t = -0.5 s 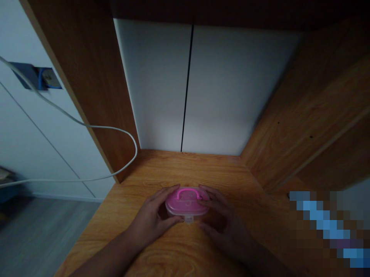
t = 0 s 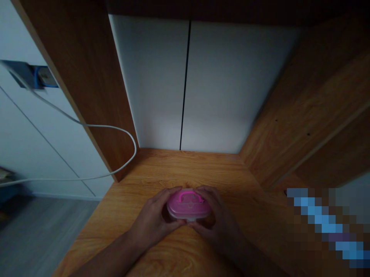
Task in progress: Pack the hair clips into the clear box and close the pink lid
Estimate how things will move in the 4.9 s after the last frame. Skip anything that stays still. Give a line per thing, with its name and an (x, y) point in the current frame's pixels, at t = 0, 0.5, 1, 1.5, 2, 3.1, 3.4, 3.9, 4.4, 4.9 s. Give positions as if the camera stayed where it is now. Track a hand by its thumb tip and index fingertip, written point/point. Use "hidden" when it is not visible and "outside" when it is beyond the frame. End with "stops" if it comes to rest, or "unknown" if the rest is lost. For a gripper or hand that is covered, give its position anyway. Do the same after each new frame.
clear plastic box with hinged lid and pink handle: (188, 207) (190, 207) (205, 185) (252, 174) stops
pink oval inner tray: (188, 205) (190, 206) (206, 183) (253, 171) stops
left hand: (184, 222)/(182, 190) (185, 220)/(182, 189) (174, 205)/(174, 182) (171, 200)/(172, 187) (167, 195)/(163, 195) (163, 205)/(149, 216) (163, 205)/(150, 217) (160, 207)/(150, 216) stops
right hand: (192, 223)/(194, 193) (192, 219)/(192, 195) (213, 197)/(210, 179) (246, 174)/(255, 172) (228, 185)/(234, 190) (213, 206)/(229, 220) (217, 209)/(229, 217) (220, 211)/(229, 215) (217, 208)/(228, 215) (217, 207)/(228, 215)

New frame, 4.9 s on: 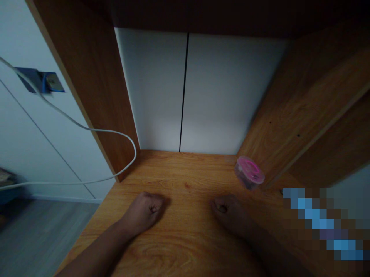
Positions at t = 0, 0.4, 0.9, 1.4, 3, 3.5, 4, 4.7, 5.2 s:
clear plastic box with hinged lid and pink handle: (249, 173) (249, 173) (249, 173) (249, 173) hidden hidden (241, 173) (187, 201) (189, 204)
pink oval inner tray: (250, 170) (250, 170) (250, 170) (250, 170) hidden hidden (242, 171) (187, 198) (189, 203)
left hand: (158, 207)/(150, 213) (158, 206)/(150, 213) (157, 207)/(150, 213) (158, 206)/(150, 212) (168, 213)/(165, 225) unknown

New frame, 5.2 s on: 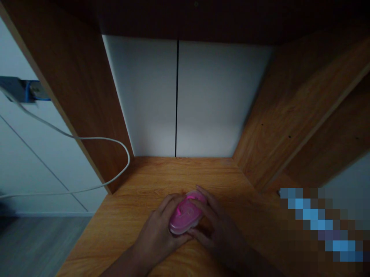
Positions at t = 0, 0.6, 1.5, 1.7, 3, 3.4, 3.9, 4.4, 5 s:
pink oval inner tray: (187, 213) (192, 218) (187, 216) (189, 215) (190, 206) (179, 203) (134, 181) (136, 185) (144, 177)
bunch of small round buttons: hidden hidden hidden hidden (193, 203) (182, 200) (136, 182) (140, 187) (147, 202)
left hand: (192, 233)/(188, 198) (191, 235)/(190, 199) (188, 235)/(182, 192) (189, 235)/(178, 186) (185, 225)/(181, 192) (174, 218)/(172, 192) (123, 173)/(135, 168) (126, 175)/(141, 173) (145, 178)/(146, 171)
right hand: (192, 230)/(191, 200) (202, 231)/(195, 196) (199, 232)/(192, 204) (201, 219)/(201, 197) (199, 215)/(200, 190) (195, 225)/(197, 192) (197, 222)/(198, 192) stops

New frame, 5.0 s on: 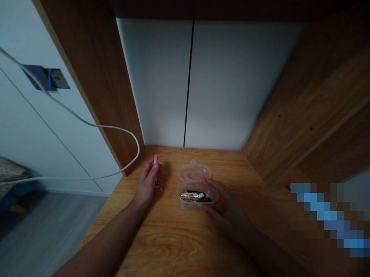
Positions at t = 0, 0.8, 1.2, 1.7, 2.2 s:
pink oval inner tray: (156, 163) (147, 159) (145, 166) (145, 173) (145, 173)
left hand: (157, 164)/(157, 159) (155, 163)/(142, 152) (154, 168)/(143, 160) (176, 190)/(177, 186) (173, 192)/(173, 193)
right hand: (205, 205)/(206, 181) (204, 205)/(200, 202) (205, 205)/(203, 203) (207, 201)/(205, 201) (207, 202)/(204, 200)

